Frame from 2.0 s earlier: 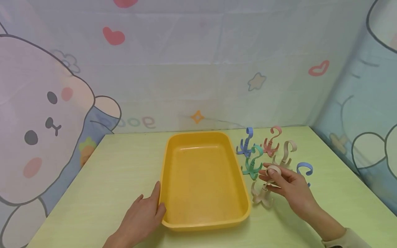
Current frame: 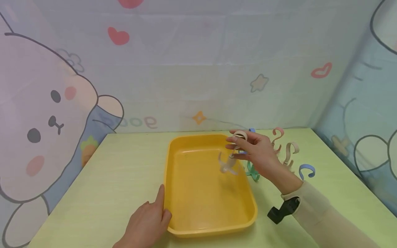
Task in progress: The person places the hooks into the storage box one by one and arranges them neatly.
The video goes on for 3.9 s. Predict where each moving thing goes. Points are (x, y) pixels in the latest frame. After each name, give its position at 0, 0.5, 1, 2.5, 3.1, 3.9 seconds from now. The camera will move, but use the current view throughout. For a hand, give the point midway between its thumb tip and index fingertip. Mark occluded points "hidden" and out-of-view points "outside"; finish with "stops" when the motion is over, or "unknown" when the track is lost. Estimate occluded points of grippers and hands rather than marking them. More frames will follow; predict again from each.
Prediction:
beige plastic claw hook: (231, 156) (215, 152) (210, 151) (191, 151) (186, 150) (183, 149)
right hand: (227, 135) (210, 130) (202, 131) (184, 135) (178, 135) (177, 135)

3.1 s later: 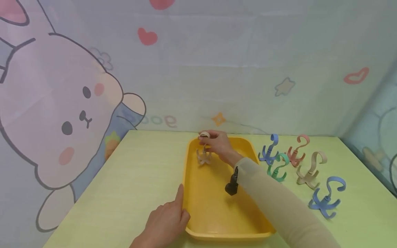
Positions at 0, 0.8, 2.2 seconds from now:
right hand: (198, 136) (196, 136) (217, 135)

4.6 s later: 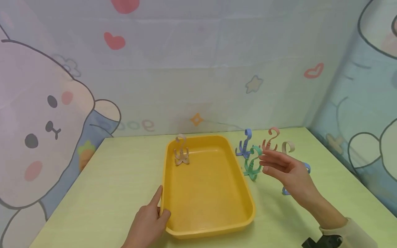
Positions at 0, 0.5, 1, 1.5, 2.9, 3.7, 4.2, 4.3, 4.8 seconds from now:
blue plastic claw hook: (290, 189) (290, 189) (290, 189) (290, 189) (290, 189) (298, 184) (297, 184) (297, 185) (291, 184)
right hand: (256, 157) (269, 160) (278, 161) (290, 159) (303, 159) (286, 166) (286, 165) (285, 164) (281, 162)

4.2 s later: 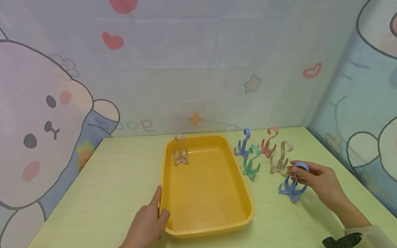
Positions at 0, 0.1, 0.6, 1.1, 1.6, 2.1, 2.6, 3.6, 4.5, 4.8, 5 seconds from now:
blue plastic claw hook: (294, 184) (293, 184) (288, 183) (282, 180) (270, 176) (246, 169) (229, 163) (216, 156) (211, 152) (209, 151) (208, 149)
right hand: (285, 164) (284, 164) (280, 161) (274, 158) (262, 153) (240, 147) (223, 143) (211, 137) (205, 135) stops

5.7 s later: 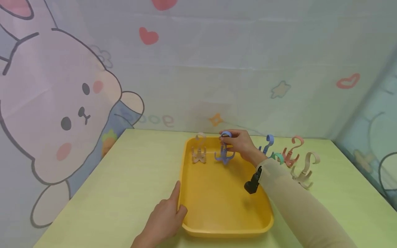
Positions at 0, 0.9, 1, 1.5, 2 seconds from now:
right hand: (218, 135) (218, 134) (218, 134) (222, 129) (235, 125)

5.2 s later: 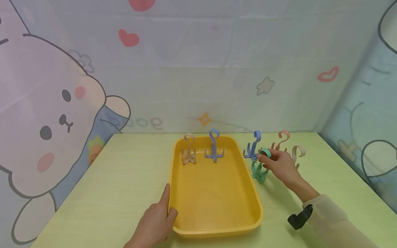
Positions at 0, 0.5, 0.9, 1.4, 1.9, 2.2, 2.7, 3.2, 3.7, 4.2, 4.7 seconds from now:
green plastic claw hook: (261, 167) (260, 166) (262, 167) (262, 167) (262, 165) (261, 161) (256, 153) (246, 153) (228, 156) (215, 158) (209, 160)
right hand: (253, 152) (254, 150) (256, 149) (257, 148) (257, 147) (256, 143) (250, 136) (239, 136) (222, 138) (210, 141) (202, 144)

